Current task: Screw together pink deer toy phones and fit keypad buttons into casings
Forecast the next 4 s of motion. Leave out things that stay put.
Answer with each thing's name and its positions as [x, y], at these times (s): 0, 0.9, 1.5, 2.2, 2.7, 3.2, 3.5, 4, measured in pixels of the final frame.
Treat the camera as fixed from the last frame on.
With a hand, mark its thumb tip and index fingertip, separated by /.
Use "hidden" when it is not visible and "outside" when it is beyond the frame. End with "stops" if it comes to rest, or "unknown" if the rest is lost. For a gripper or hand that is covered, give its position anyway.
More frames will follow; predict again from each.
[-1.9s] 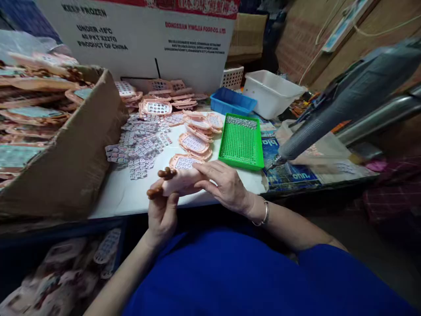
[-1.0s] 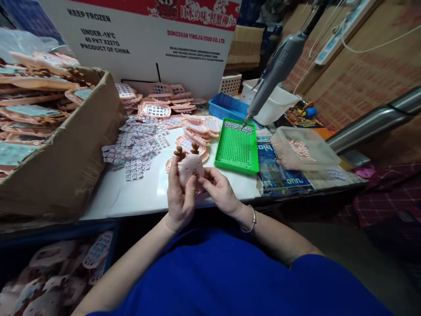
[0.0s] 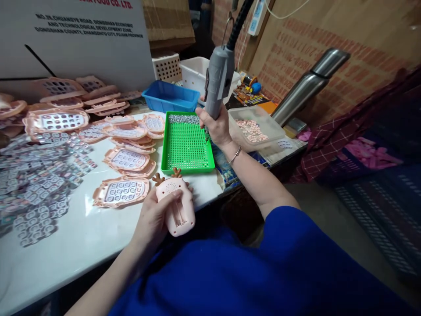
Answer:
gray electric screwdriver: [218, 86] [229, 63] [166, 111] [220, 85] [222, 87] hidden hidden [150, 130]
left hand: [185, 188]/[177, 182] [179, 189]/[169, 182] [179, 189]/[169, 180] [182, 194]/[172, 185] [181, 191]/[171, 184] [180, 193]/[173, 178] stops
right hand: [192, 101]/[197, 99] [192, 91]/[189, 86] [140, 160]/[158, 153] [194, 109]/[200, 99] [196, 105]/[204, 95] [132, 160]/[154, 166] [132, 158]/[153, 164] [119, 188]/[145, 178]

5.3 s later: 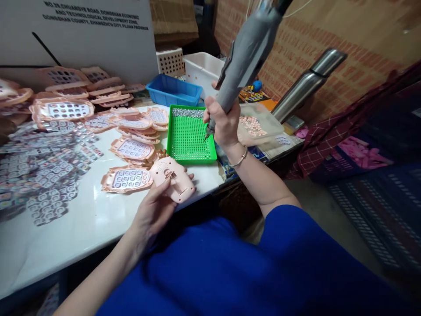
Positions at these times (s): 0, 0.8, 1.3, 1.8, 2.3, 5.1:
gray electric screwdriver: [243, 63] [219, 94] [213, 117] [229, 80] [228, 88] [210, 72]
left hand: [175, 175]/[175, 162] [170, 173]/[168, 158] [171, 176]/[169, 158] [180, 181]/[175, 162] [180, 181]/[174, 161] [178, 172]/[170, 141]
right hand: [204, 92]/[206, 86] [172, 153]/[186, 161] [167, 178]/[182, 164] [203, 101]/[208, 95] [201, 107]/[209, 101] [129, 213]/[151, 184]

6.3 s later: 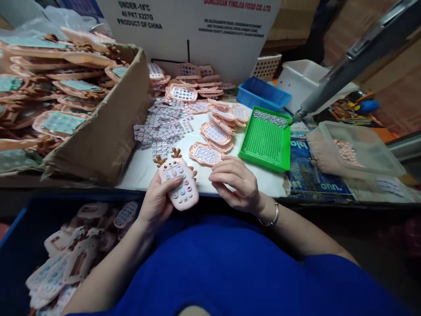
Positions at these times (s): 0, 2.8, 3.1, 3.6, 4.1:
pink deer toy phone with green circuit board: hidden hidden hidden outside [205, 158]
left hand: [186, 177]/[181, 162] [68, 254]/[66, 252] outside outside [196, 153]/[193, 141]
right hand: [214, 182]/[209, 182] [207, 163]/[207, 163] [194, 161]/[192, 161] [195, 165]/[192, 166] [219, 145]/[197, 136]

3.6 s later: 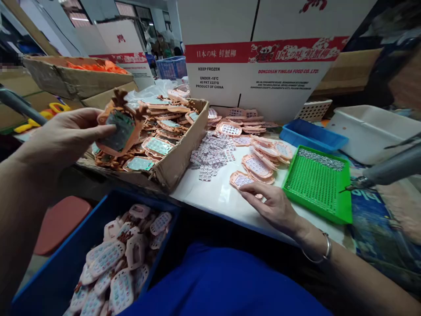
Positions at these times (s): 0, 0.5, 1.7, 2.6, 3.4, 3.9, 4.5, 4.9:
gray electric screwdriver: [391, 169] [391, 169] [391, 169] [391, 169] [391, 169] [391, 169] outside outside
pink deer toy phone with green circuit board: [120, 128] [250, 188] [244, 183] [251, 200] [258, 209] [250, 197] [272, 227] [298, 224]
pink front casing with keypad: [243, 182] hidden [245, 198] hidden hidden hidden hidden hidden
left hand: [115, 131]/[128, 123] [244, 182]/[239, 171] [235, 190]/[233, 181] [253, 207]/[253, 194] [251, 212]/[252, 199] [249, 198]/[241, 185] [273, 212]/[268, 206] [303, 212]/[302, 205]
right hand: [241, 192]/[238, 193] [267, 180]/[243, 167] [236, 197]/[238, 172] [241, 217]/[242, 192] [262, 203]/[256, 199] [261, 205]/[255, 198] [361, 139]/[398, 117] outside/[398, 170]

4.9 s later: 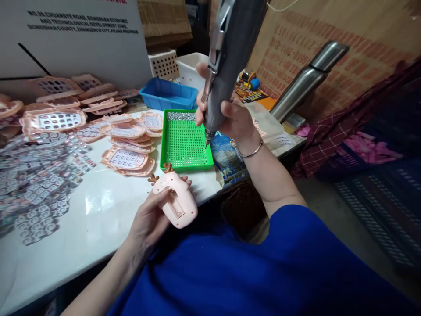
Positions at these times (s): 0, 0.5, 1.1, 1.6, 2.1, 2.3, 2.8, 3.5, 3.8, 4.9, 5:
gray electric screwdriver: [227, 61] [222, 74] [222, 89] [234, 82] [200, 90] [188, 95] [184, 77] [157, 82] [153, 61] [119, 107] [116, 124]
pink deer toy phone with green circuit board: [176, 199] [178, 198] [179, 198] [178, 198] [178, 199] [178, 199] [174, 202] [165, 201] [165, 202] [165, 205] [165, 207]
left hand: [172, 187]/[175, 175] [183, 186]/[180, 177] [184, 183]/[178, 176] [184, 184]/[175, 176] [185, 185]/[175, 175] [184, 185]/[175, 176] [180, 187]/[171, 178] [166, 189]/[163, 179] [167, 193]/[163, 180] stops
right hand: [224, 97]/[205, 110] [194, 101]/[195, 95] [195, 104]/[195, 106] [191, 118]/[177, 97] [156, 144]/[164, 119] [148, 151]/[157, 131] [138, 127]/[148, 112] [131, 106]/[141, 102] [126, 94]/[136, 86] [84, 184]/[114, 169] [85, 193]/[117, 178]

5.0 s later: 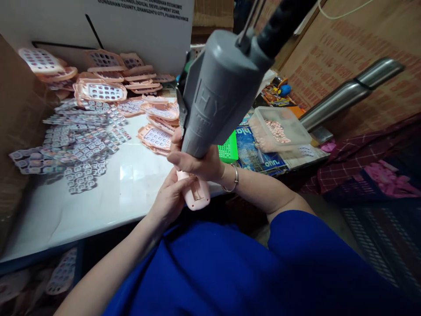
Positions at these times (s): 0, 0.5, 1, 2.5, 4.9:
gray electric screwdriver: [212, 97] [226, 65] [216, 75] [240, 76] [212, 99]
pink deer toy phone with green circuit board: [195, 187] [192, 218] [177, 181] [171, 169] [171, 170]
left hand: [198, 173]/[192, 163] [197, 206]/[200, 193] [179, 179]/[182, 163] [170, 167]/[169, 150] [176, 166]/[170, 149]
right hand: [157, 153]/[172, 149] [192, 94]/[195, 86] [185, 92]/[195, 90] [185, 128]/[186, 133] [159, 154]/[159, 137]

